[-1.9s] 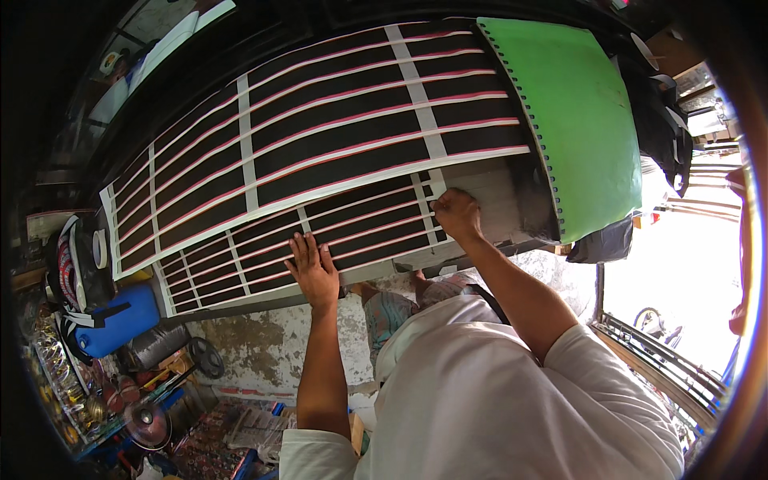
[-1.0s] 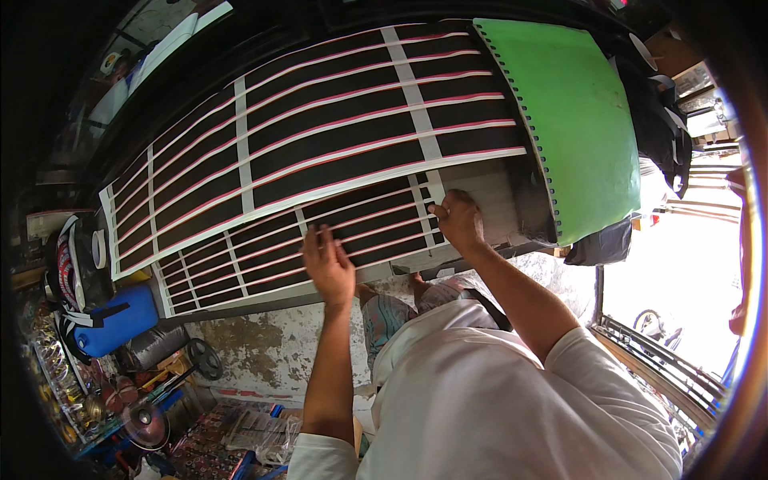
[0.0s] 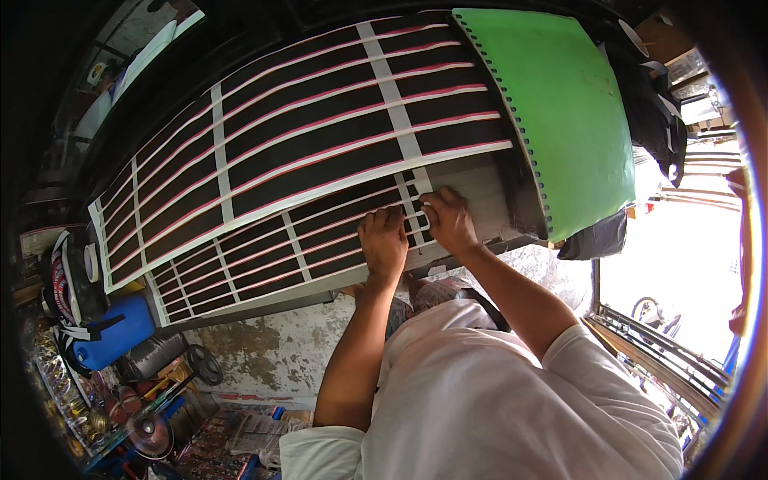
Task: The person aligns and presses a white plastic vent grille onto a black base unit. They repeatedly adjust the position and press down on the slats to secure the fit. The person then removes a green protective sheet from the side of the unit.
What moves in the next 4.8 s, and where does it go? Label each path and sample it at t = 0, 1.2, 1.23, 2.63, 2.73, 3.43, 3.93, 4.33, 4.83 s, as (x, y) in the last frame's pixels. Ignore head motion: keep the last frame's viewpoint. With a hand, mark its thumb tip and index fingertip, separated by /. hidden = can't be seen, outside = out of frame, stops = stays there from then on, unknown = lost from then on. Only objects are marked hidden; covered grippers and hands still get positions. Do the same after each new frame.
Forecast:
left hand: (401, 217)/(399, 209) (417, 217)/(413, 207) (417, 217)/(413, 207) (302, 243)/(285, 226) (302, 243)/(285, 225) (351, 232)/(338, 209) (353, 233)/(341, 210) (403, 220)/(389, 198) (395, 214)/(385, 198)
right hand: (428, 206)/(425, 198) (429, 210)/(422, 205) (429, 210)/(422, 205) (418, 198)/(419, 193) (419, 198)/(419, 193) (418, 193)/(424, 186) (418, 195)/(421, 187) (420, 193)/(422, 188) (425, 192)/(419, 183)

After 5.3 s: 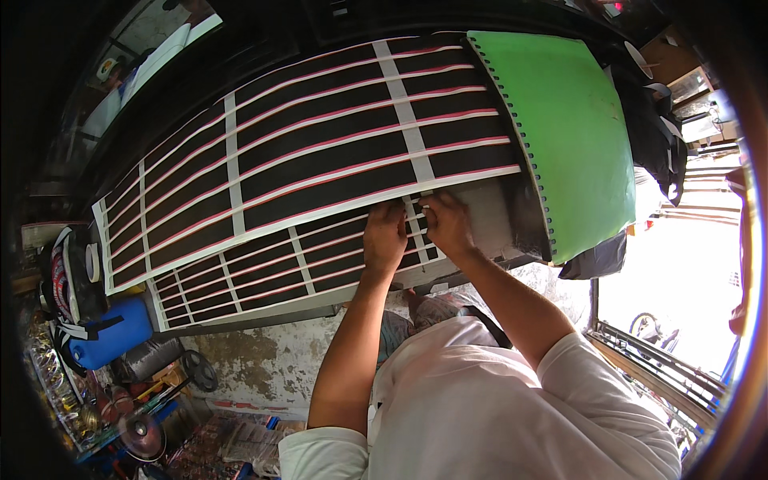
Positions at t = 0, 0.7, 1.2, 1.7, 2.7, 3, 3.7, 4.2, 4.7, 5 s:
left hand: (404, 215)/(403, 205) (414, 215)/(410, 204) (410, 221)/(406, 204) (421, 231)/(406, 207) (339, 241)/(320, 218) (337, 242)/(318, 219) (385, 230)/(364, 204) (382, 232)/(369, 204) (381, 237)/(372, 204) (389, 238)/(381, 203)
right hand: (430, 211)/(423, 202) (431, 213)/(423, 202) (429, 210)/(423, 201) (431, 209)/(424, 200) (422, 196)/(419, 190) (420, 190)/(421, 190) (424, 184)/(424, 185) (423, 189)/(424, 189) (424, 192)/(429, 187) (421, 191)/(428, 184)

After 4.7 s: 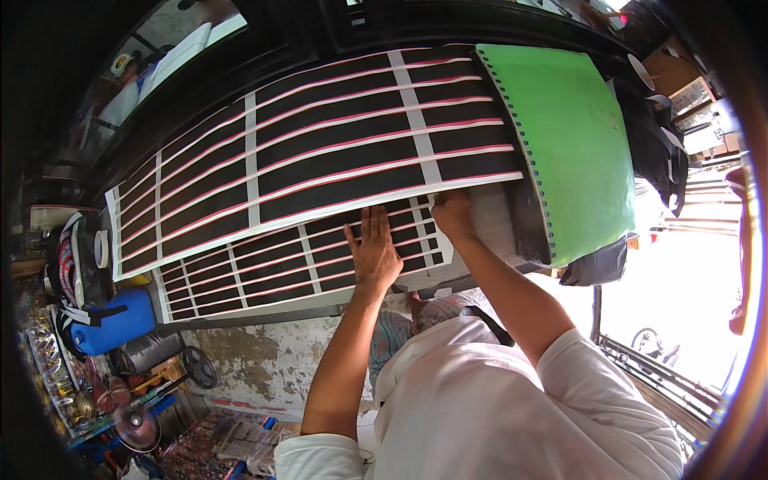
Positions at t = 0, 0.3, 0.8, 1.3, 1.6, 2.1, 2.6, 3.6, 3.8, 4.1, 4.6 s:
left hand: (389, 240)/(381, 208) (396, 242)/(390, 208) (407, 232)/(404, 205) stops
right hand: (432, 199)/(437, 194) (429, 198)/(436, 191) (427, 203)/(433, 196) (431, 194)/(437, 186) (430, 198)/(438, 191) (432, 195)/(440, 189) (416, 185)/(420, 168) (418, 201)/(418, 196) (416, 203)/(414, 197) (418, 205)/(415, 196) (428, 202)/(423, 195)

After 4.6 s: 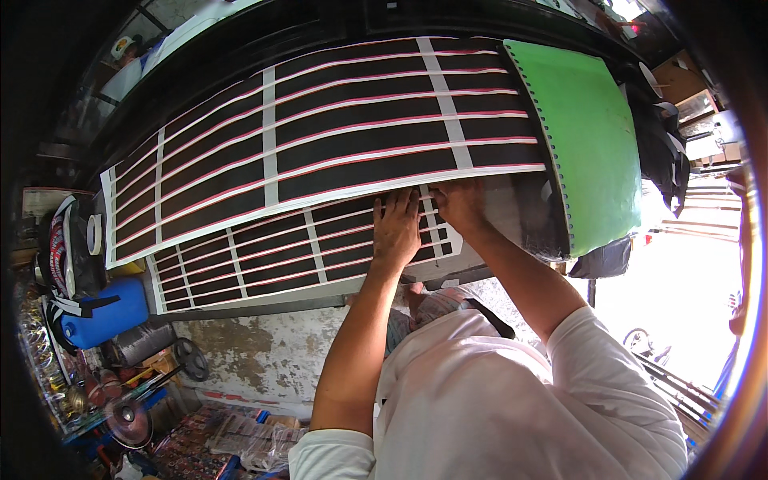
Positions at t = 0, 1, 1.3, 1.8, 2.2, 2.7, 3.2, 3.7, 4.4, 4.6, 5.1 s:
left hand: (418, 217)/(414, 192) (396, 215)/(384, 189) unknown
right hand: (436, 193)/(432, 185) (423, 170)/(436, 155) (421, 168)/(434, 150) (429, 169)/(430, 154) (427, 180)/(428, 167) (424, 167)/(432, 152) (431, 160)/(439, 147) (426, 165)/(434, 154) (439, 171)/(441, 159) stops

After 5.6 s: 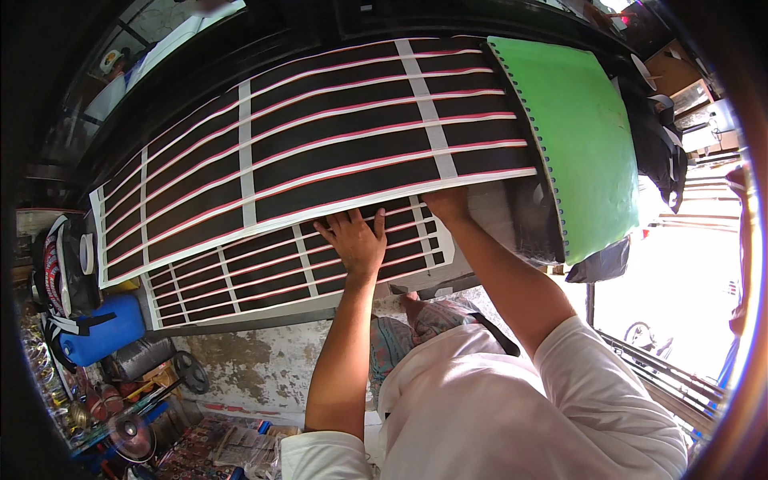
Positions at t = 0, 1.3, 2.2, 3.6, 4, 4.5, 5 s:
left hand: (380, 210)/(345, 197) (330, 222)/(307, 211) (304, 239)/(285, 225) (404, 235)/(396, 205) (405, 236)/(404, 202) unknown
right hand: (425, 185)/(427, 175) (435, 185)/(436, 179) (444, 203)/(451, 202) (442, 203)/(448, 199) (430, 198)/(435, 193) (430, 203)/(428, 199) (434, 191)/(434, 193)

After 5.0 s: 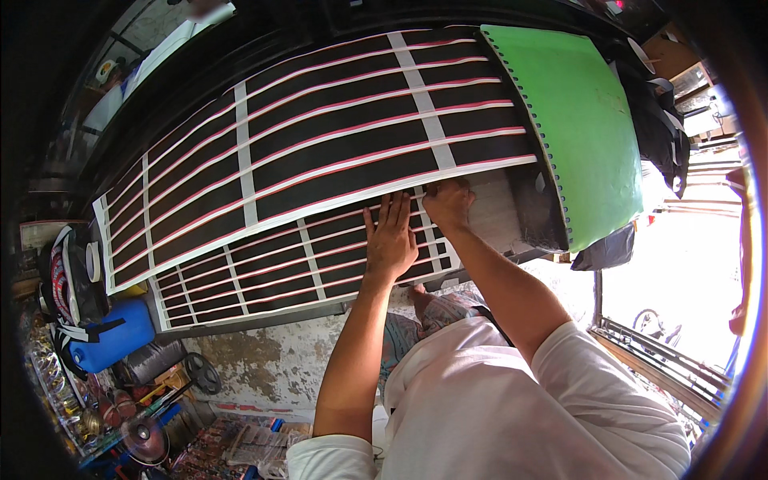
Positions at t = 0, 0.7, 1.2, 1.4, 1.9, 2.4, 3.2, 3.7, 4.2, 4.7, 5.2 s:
green spiral-bound book: (570, 130) (570, 130) (570, 130) (570, 130) (570, 130) (570, 130) (570, 130) (570, 130) (570, 130) (568, 126) (613, 106)
left hand: (407, 230)/(406, 194) (410, 224)/(406, 195) (416, 204)/(417, 189) (417, 198)/(418, 186) (410, 204)/(406, 183) (422, 267)/(414, 238) (427, 266)/(413, 235) (427, 267)/(413, 236) (428, 225)/(419, 191) (427, 216)/(415, 184) (370, 290)/(353, 270)
right hand: (433, 183)/(434, 185) (435, 186)/(438, 184) (431, 191)/(434, 189) (430, 196)/(433, 191) (445, 198)/(449, 188) (438, 231)/(448, 228) (413, 188)/(413, 175) (430, 213)/(432, 185) (473, 287)/(473, 271) (628, 221)/(596, 201) (675, 161)/(665, 145)

